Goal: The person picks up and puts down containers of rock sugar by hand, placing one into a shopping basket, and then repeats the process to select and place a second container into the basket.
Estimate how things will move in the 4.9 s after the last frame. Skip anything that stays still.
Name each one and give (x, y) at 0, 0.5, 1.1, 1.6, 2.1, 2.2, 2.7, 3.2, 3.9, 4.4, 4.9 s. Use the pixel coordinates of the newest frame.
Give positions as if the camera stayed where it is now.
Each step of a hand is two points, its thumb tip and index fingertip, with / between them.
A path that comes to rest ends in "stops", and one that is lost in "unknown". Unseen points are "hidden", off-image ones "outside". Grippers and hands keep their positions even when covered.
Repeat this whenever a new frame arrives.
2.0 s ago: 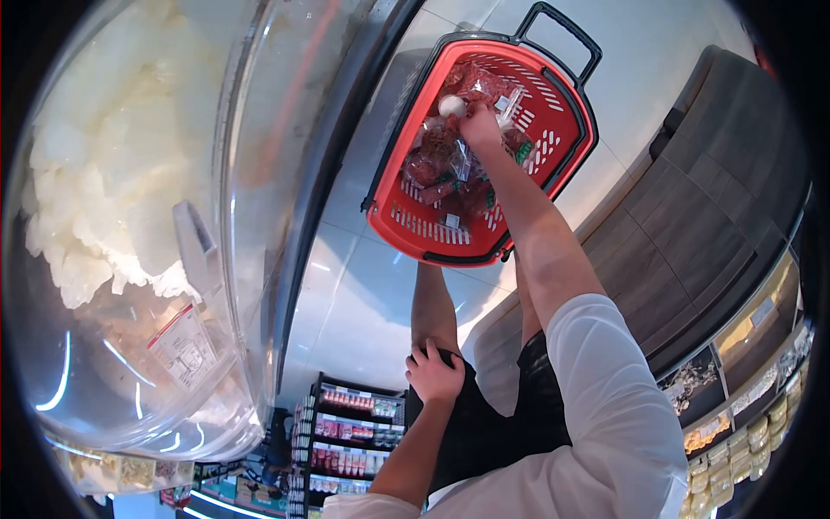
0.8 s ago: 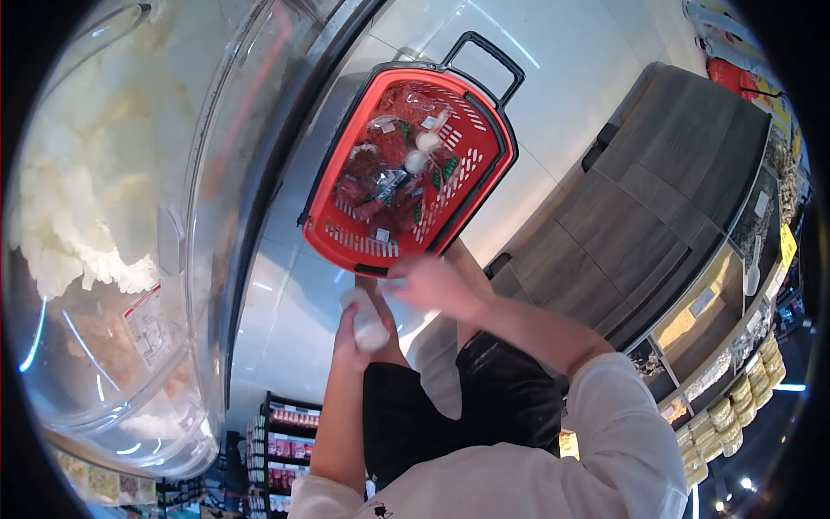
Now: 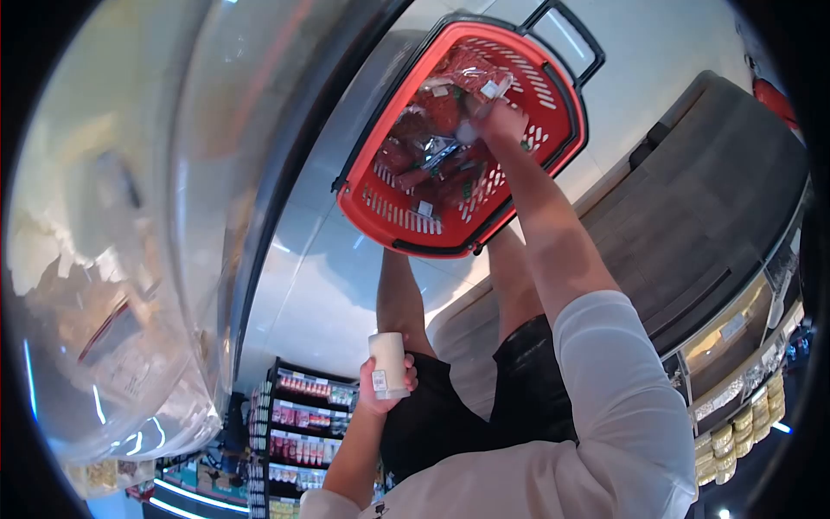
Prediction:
clear jar of white sugar: (388, 365) (398, 370) hidden hidden (346, 438) (349, 443) (263, 471) (177, 484) hidden hidden hidden
clear jar of white sugar: (477, 118) (505, 143) hidden hidden (318, 482) (278, 502) hidden hidden hidden hidden hidden
left hand: (367, 356)/(405, 337) (384, 370)/(407, 363) (424, 451)/(422, 441) (421, 420)/(420, 405) (354, 453)/(351, 439) (349, 459)/(348, 444) (285, 483)/(285, 466) (181, 506)/(173, 495) unknown
right hand: (470, 123)/(496, 109) (498, 166)/(531, 145) (626, 341)/(666, 299) (607, 412)/(650, 359) (323, 481)/(313, 468) (286, 503)/(265, 492) unknown

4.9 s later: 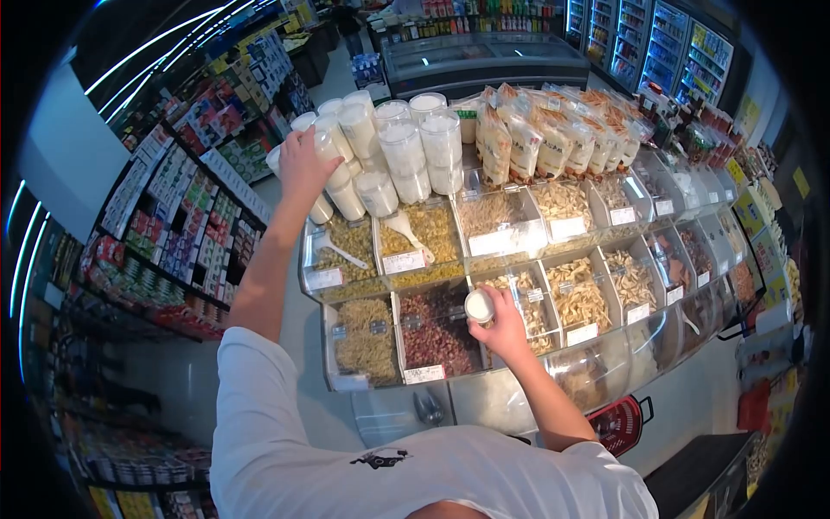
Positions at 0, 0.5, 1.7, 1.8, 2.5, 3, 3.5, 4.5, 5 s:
stack of two white sugar jars: (309, 193) (302, 184) (315, 181) (315, 180) (293, 180) (297, 169) (300, 165) stops
left hand: (332, 157)/(311, 128) (318, 213)/(287, 208) (331, 209)/(311, 199) (331, 210)/(310, 198) (315, 206)/(298, 196) (317, 194)/(301, 184) stops

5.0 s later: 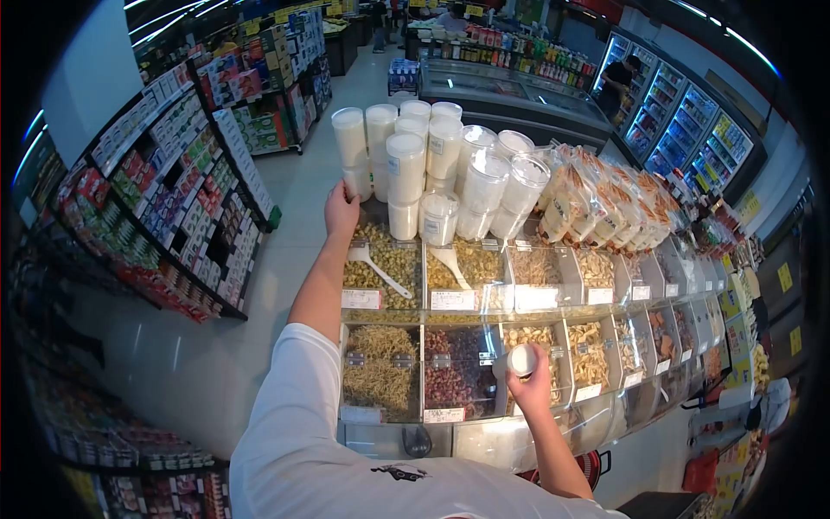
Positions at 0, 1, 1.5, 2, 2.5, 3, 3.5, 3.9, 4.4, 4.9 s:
clear jar of white sugar: (520, 362) (525, 365) (485, 429) (409, 326) (367, 208) (375, 207) (379, 198) stops
left hand: (358, 198)/(346, 181) (384, 271)/(388, 259) (467, 438)/(462, 398) (413, 330)/(388, 296) (376, 217)/(355, 204) (378, 225)/(365, 208) (382, 220)/(368, 202) (381, 219)/(364, 202) (380, 218)/(369, 199) (382, 218)/(361, 196)
right hand: (508, 372)/(532, 344) (505, 373)/(531, 344) (466, 432)/(486, 392) (478, 447)/(486, 424) (493, 449)/(498, 434) (490, 440)/(494, 426) (487, 442)/(491, 428) (480, 442)/(483, 429) (477, 445)/(479, 432) (471, 439)/(473, 429)

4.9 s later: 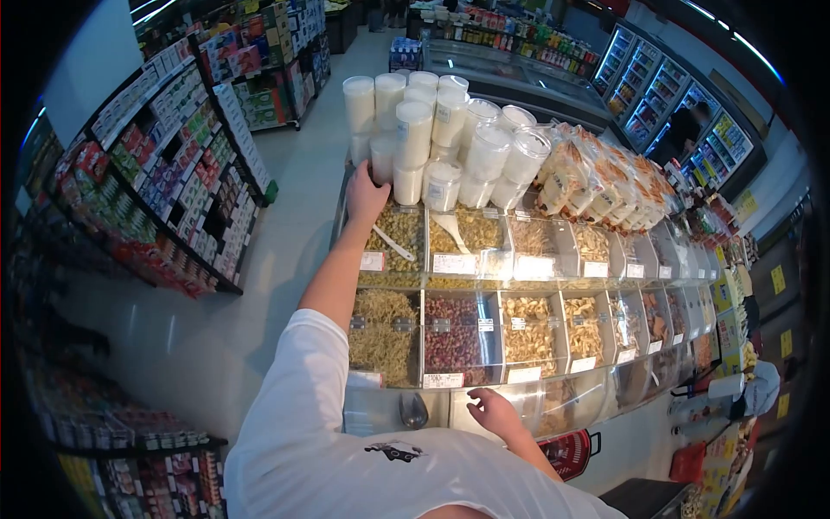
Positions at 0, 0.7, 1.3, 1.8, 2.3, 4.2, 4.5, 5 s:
clear jar of white sugar: (383, 158) (379, 162) (379, 166) (380, 169) (389, 179) hidden hidden hidden
left hand: (386, 184)/(366, 162) (388, 183)/(369, 168) (385, 188)/(366, 173) (373, 186)/(368, 176) (352, 354)/(358, 344) (463, 514)/(456, 505) (410, 477)/(404, 476) (488, 460)/(486, 460)
right hand: (470, 405)/(471, 395) (468, 402)/(470, 396) (468, 403)/(470, 396) (468, 409)/(471, 399) (484, 434)/(489, 421) (557, 515)/outside (558, 494)/(555, 494) (575, 500)/(572, 498)

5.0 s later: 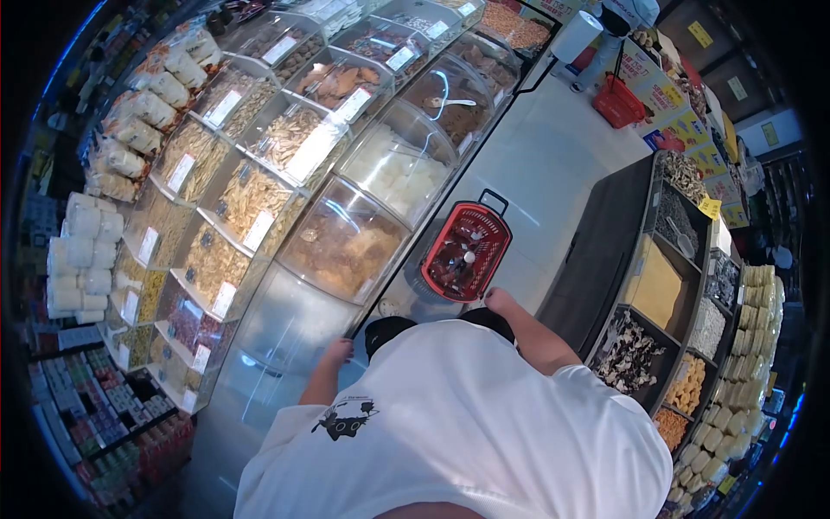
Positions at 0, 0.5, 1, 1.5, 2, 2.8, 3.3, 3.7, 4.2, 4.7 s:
clear jar of white sugar: hidden (469, 256) (469, 256) (469, 256) (468, 261) (468, 253) (475, 259) (465, 268) (453, 313) (465, 317)
clear bag of dark red dates: hidden hidden hidden hidden hidden hidden (466, 208) (466, 208) (455, 244) (452, 251)
left hand: (350, 343)/(353, 343) (417, 343)/(418, 347) (437, 354)/(433, 360) (472, 338)/(442, 340) (461, 331)/(442, 330) (460, 328)/(443, 326) (460, 296)/(456, 295) (462, 259)/(461, 267) (446, 302)/(453, 306) (461, 304)/(465, 313)
right hand: (485, 299)/(485, 296) (542, 273)/(540, 271) (541, 266)/(540, 267) (482, 272)/(482, 272) (470, 262)/(476, 254) (466, 259)/(476, 248) (475, 264)/(479, 255) (469, 277)/(464, 262) (445, 279)/(439, 276) (464, 263)/(463, 257)

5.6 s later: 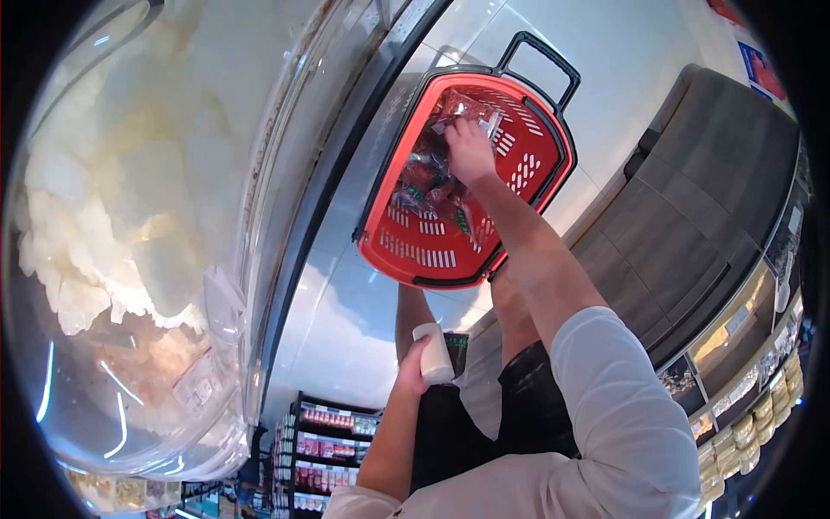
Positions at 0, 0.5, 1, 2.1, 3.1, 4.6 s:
clear jar of white sugar: (433, 354) (442, 351) (445, 347) (430, 373) hidden outside
pair of white sugar jars: hidden (474, 114) (467, 111) (503, 214) outside hidden
clear bag of red dried fruit: (467, 118) (436, 167) (420, 184) (420, 184) (420, 184) hidden
left hand: (423, 335)/(438, 333) (435, 333)/(446, 331) (438, 331)/(446, 328) (426, 360)/(428, 344) (386, 477)/(393, 461) outside
right hand: (449, 155)/(447, 128) (463, 175)/(462, 151) (456, 128)/(466, 93) (512, 220)/(540, 189) outside unknown

